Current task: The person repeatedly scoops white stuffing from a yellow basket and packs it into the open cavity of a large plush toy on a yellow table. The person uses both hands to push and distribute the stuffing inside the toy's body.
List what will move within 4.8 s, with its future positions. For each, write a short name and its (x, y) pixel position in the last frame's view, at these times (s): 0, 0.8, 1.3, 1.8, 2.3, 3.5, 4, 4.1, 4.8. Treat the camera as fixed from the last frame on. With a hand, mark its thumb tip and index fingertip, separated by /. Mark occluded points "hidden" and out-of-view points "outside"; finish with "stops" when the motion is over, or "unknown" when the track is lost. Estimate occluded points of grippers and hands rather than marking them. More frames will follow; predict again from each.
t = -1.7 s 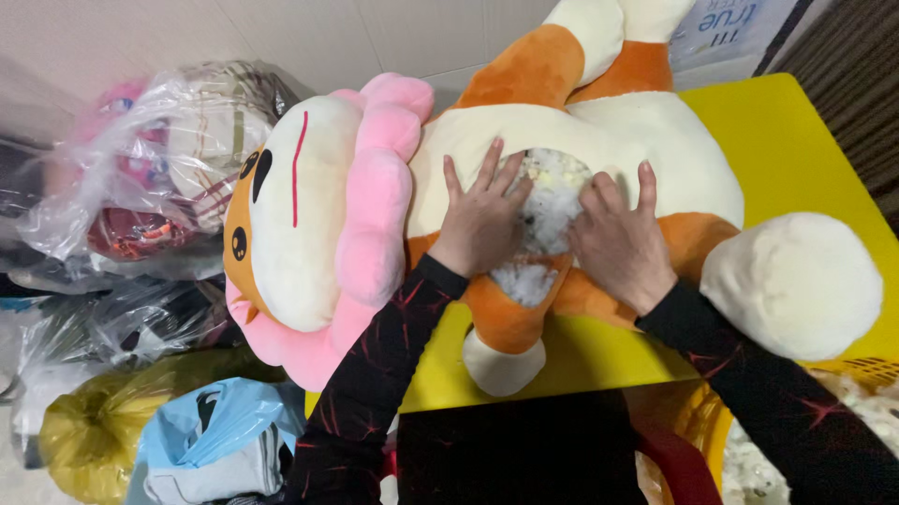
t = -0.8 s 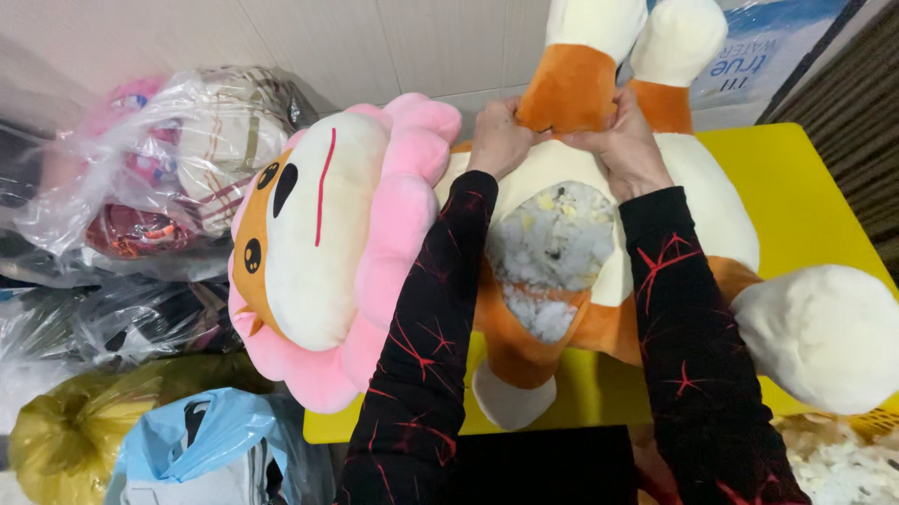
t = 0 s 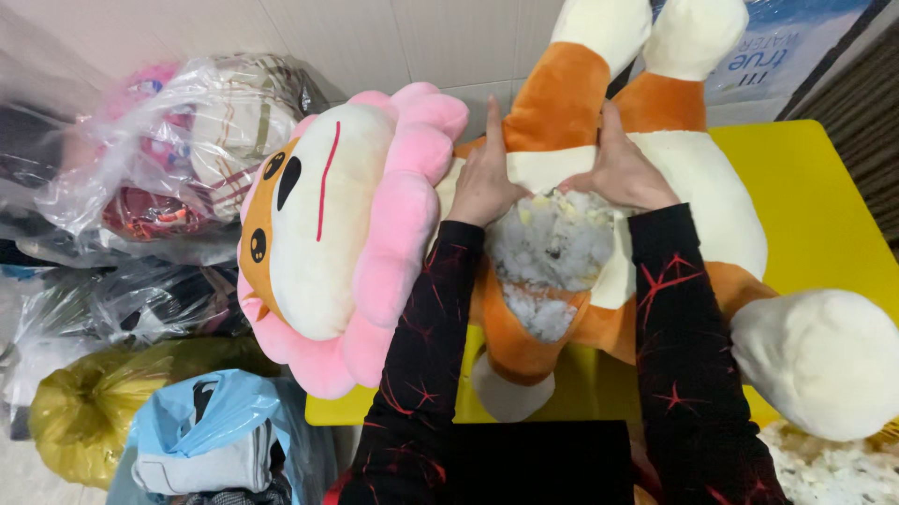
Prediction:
large plush lion toy with pink mane: (545, 227) (542, 227) (543, 228) (536, 230) (539, 249) stops
handful of white stuffing: hidden hidden hidden hidden hidden hidden outside outside (529, 234)
left hand: (528, 192)/(484, 103) (535, 164)/(523, 112) (531, 147)/(503, 121) (524, 179)/(486, 96) outside outside outside outside (520, 259)/(524, 216)
right hand: (558, 187)/(589, 101) (569, 149)/(601, 96) (559, 147)/(595, 106) (592, 326)/(616, 263) outside outside outside outside (539, 229)/(537, 193)

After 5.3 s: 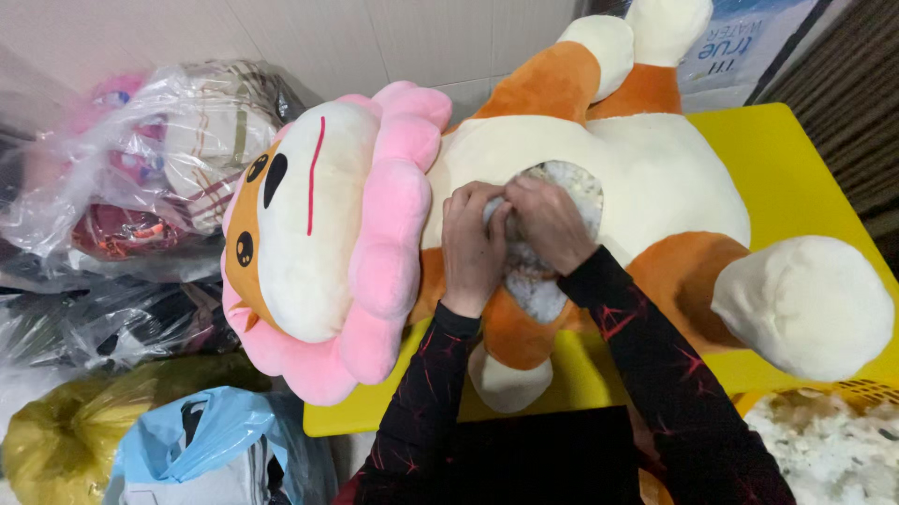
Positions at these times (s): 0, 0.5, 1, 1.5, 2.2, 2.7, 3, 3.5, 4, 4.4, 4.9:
large plush lion toy with pink mane: (537, 210) (539, 202) (534, 204) (538, 205) (546, 204) (536, 221) (540, 222) (538, 240) (537, 263) (538, 245) (534, 237)
left hand: (504, 206)/(501, 191) (507, 188)/(478, 106) (514, 193)/(492, 118) (551, 268)/(546, 210) (531, 247)/(541, 210) (487, 312)/(478, 300) (498, 337)/(478, 299) (481, 326)/(479, 295) (494, 331)/(493, 291) (519, 354)/(527, 304) (508, 329)/(513, 322)
right hand: (508, 204)/(507, 197) (537, 187)/(599, 79) (558, 159)/(598, 78) (547, 250)/(555, 205) (568, 239)/(573, 216) (524, 366)/(530, 292) (503, 366)/(507, 303) (514, 366)/(522, 295) (504, 368)/(511, 320) (541, 373)/(545, 295) (533, 353)/(536, 330)

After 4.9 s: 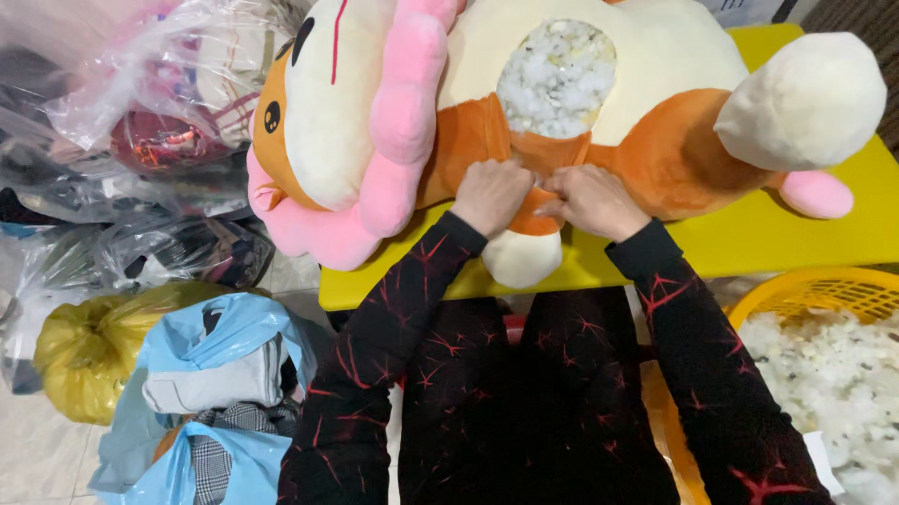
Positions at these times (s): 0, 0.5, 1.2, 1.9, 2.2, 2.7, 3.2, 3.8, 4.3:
left hand: (519, 185)/(524, 181) (521, 161)/(498, 148) (506, 150)/(501, 138) (516, 177)/(519, 169) (498, 157)/(509, 154) (485, 147)/(499, 140) (524, 170)/(513, 156) (663, 242)/(654, 205) (831, 362)/(860, 348)
right hand: (542, 211)/(546, 193) (565, 167)/(562, 156) (536, 172)/(547, 145) (555, 176)/(565, 146) (514, 197)/(533, 193) (500, 181)/(513, 154) (567, 211)/(579, 151) outside (788, 419)/(787, 355)

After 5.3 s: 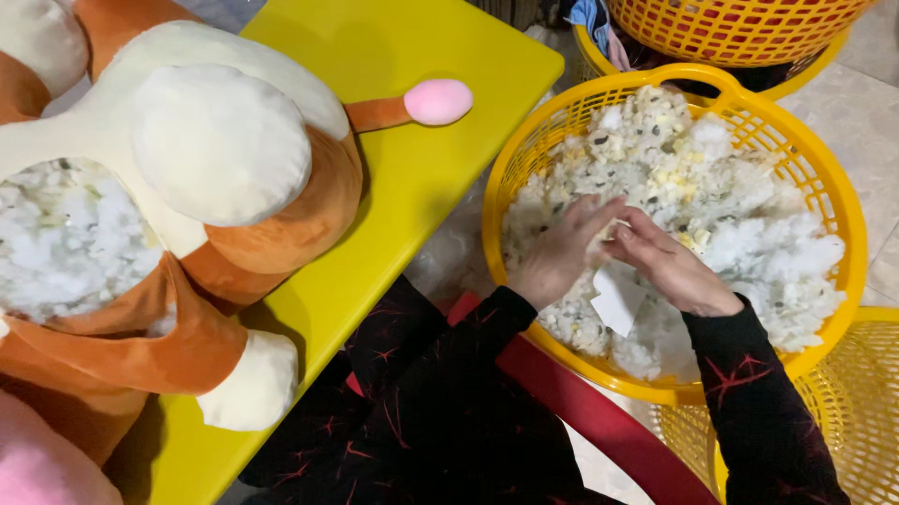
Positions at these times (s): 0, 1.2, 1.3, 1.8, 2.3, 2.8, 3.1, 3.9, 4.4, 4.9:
large plush lion toy with pink mane: (84, 238) (84, 238) (84, 238) (35, 193) (34, 204) (44, 199) (33, 206) (8, 213) (26, 213) (10, 223)
handful of white stuffing: (607, 238) (118, 305) (57, 284) (71, 302) (65, 320) (96, 315) (69, 315) (56, 327) (97, 314) (69, 323)
left hand: (604, 264)/(613, 198) (58, 304)/(124, 281) outside/(22, 266) (31, 334)/outside (80, 364)/(62, 351) (148, 376)/(94, 360) (102, 337)/(63, 333) (127, 389)/(64, 333) (137, 374)/(74, 332) (127, 386)/(49, 328)
right hand: (622, 235)/(604, 215) (150, 311)/(75, 283) (58, 289)/outside (102, 283)/(66, 272) (113, 339)/(50, 306) (146, 352)/(165, 318) (109, 333)/(54, 297) (120, 369)/(75, 324) (116, 298)/(89, 284) (101, 352)/(48, 299)

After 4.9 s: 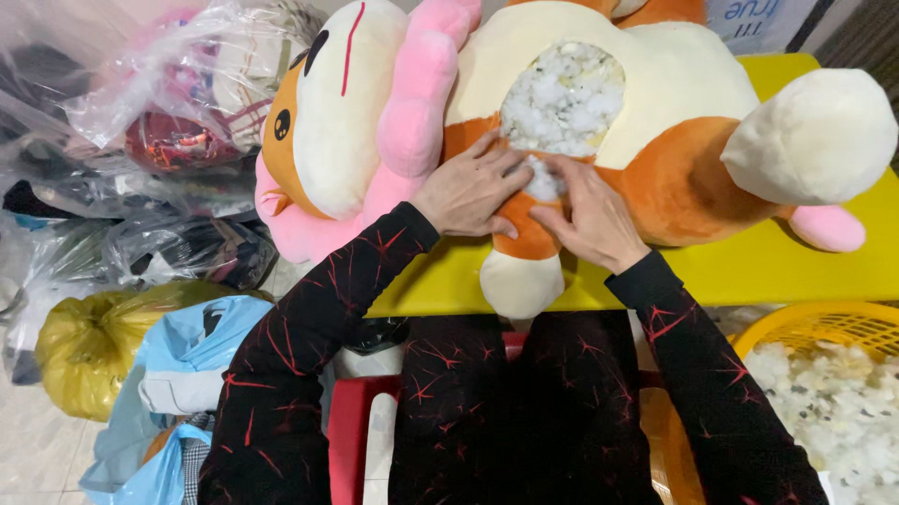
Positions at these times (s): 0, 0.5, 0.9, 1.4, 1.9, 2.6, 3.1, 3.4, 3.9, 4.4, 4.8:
handful of white stuffing: (542, 181) (528, 198) (539, 183) (543, 199) hidden hidden hidden hidden hidden hidden hidden
handful of white stuffing: hidden hidden hidden hidden hidden hidden (870, 430) outside outside (748, 296) (575, 66)
left hand: (515, 240)/(523, 173) (518, 228)/(496, 202) (520, 213)/(514, 191) (539, 221)/(531, 193) (615, 240)/(628, 218) (788, 422)/(803, 413) (823, 434)/(856, 385) outside outside (734, 307)/(746, 264) (559, 120)/(573, 57)
right hand: (538, 211)/(551, 160) (538, 218)/(548, 214) (545, 212)/(554, 190) (551, 214)/(559, 212) (748, 333)/(754, 296) (821, 468)/(893, 416) (866, 442)/(875, 436) outside outside (750, 333)/(781, 286) (592, 100)/(584, 70)

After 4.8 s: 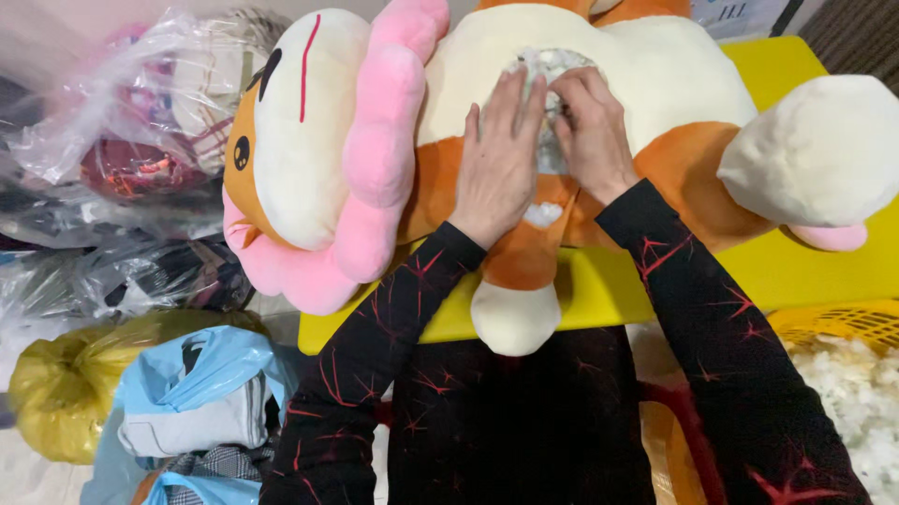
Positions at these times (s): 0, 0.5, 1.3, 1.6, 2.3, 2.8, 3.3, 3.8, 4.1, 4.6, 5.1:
large plush lion toy with pink mane: (537, 115) (541, 104) (533, 115) (536, 108) (534, 103) (530, 100) (532, 115) (529, 111) (519, 109) (517, 115) (524, 116)
left hand: (529, 139)/(538, 73) (536, 140)/(530, 98) (535, 154)/(536, 93) (507, 131)/(496, 83) (520, 112)/outside (523, 113)/outside (477, 50)/(475, 25) (536, 121)/(483, 3) (456, 57)/outside (541, 94)/outside (482, 26)/outside
right hand: (562, 115)/(551, 85) (557, 135)/(557, 119) (547, 137)/(547, 93) (556, 116)/(574, 77) (567, 103)/outside (530, 90)/outside (558, 67)/outside (530, 96)/outside (531, 110)/outside (556, 78)/outside (555, 70)/outside

